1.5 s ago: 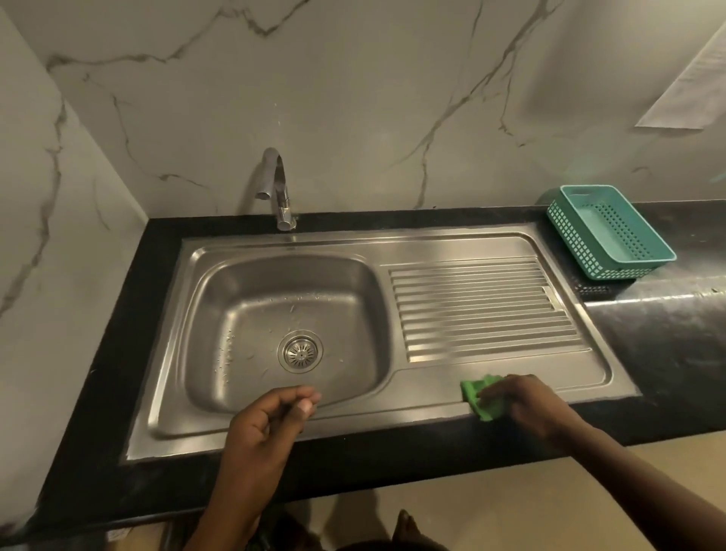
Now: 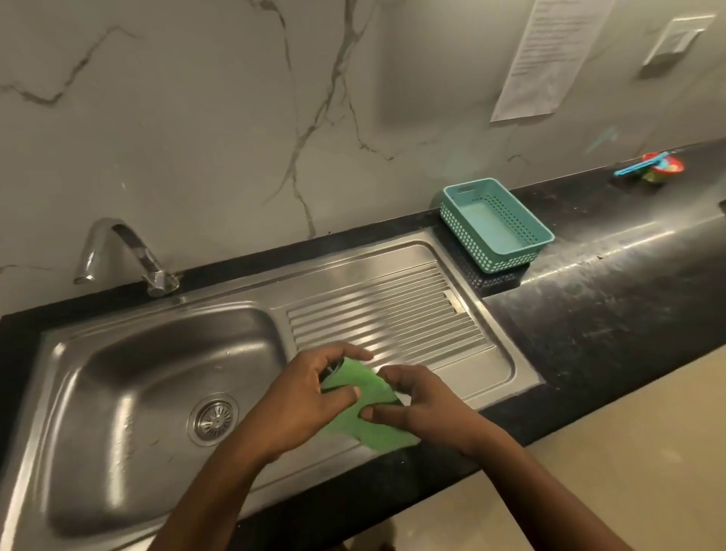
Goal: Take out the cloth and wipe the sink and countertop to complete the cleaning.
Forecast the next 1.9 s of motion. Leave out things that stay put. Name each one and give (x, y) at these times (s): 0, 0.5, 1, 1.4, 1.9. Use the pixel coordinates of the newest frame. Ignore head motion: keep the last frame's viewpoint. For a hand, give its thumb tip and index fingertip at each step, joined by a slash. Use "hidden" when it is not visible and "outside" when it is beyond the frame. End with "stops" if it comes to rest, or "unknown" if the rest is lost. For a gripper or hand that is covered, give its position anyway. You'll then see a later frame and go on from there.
green cloth: (368, 407) (494, 334) (535, 254) (498, 216) (486, 234)
left hand: (358, 387)/(374, 355) (472, 330)/(477, 328) (523, 256)/(505, 234) (514, 240)/(507, 234) (506, 252)/(503, 248)
right hand: (366, 406)/(364, 390) (488, 322)/(483, 283) (541, 249)/(525, 215) (511, 211)/(490, 196) (493, 228)/(489, 205)

